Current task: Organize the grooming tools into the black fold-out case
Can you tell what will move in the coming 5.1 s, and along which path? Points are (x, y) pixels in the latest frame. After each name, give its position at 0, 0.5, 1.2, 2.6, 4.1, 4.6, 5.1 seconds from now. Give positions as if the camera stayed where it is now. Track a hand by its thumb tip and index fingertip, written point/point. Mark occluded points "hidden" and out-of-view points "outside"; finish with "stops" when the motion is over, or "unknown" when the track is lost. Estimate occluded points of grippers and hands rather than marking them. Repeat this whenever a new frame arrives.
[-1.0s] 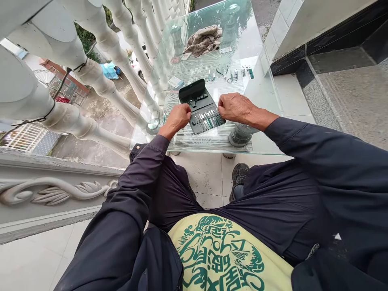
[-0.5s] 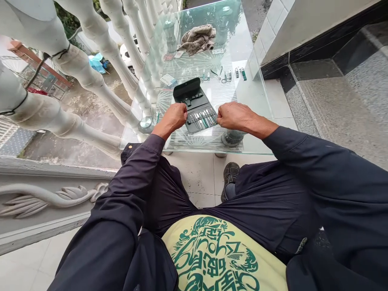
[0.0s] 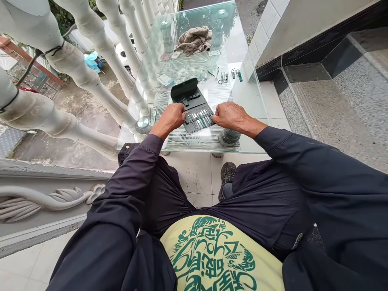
thin metal grooming tool: hidden hidden hidden (195, 122) (183, 103) (164, 119) (166, 123)
right hand: (214, 119)/(216, 120) (208, 117)/(206, 118) (199, 129)/(200, 131) (198, 127)/(200, 127) (182, 98)/(181, 99) (163, 118)/(160, 112) (188, 108)/(188, 108)

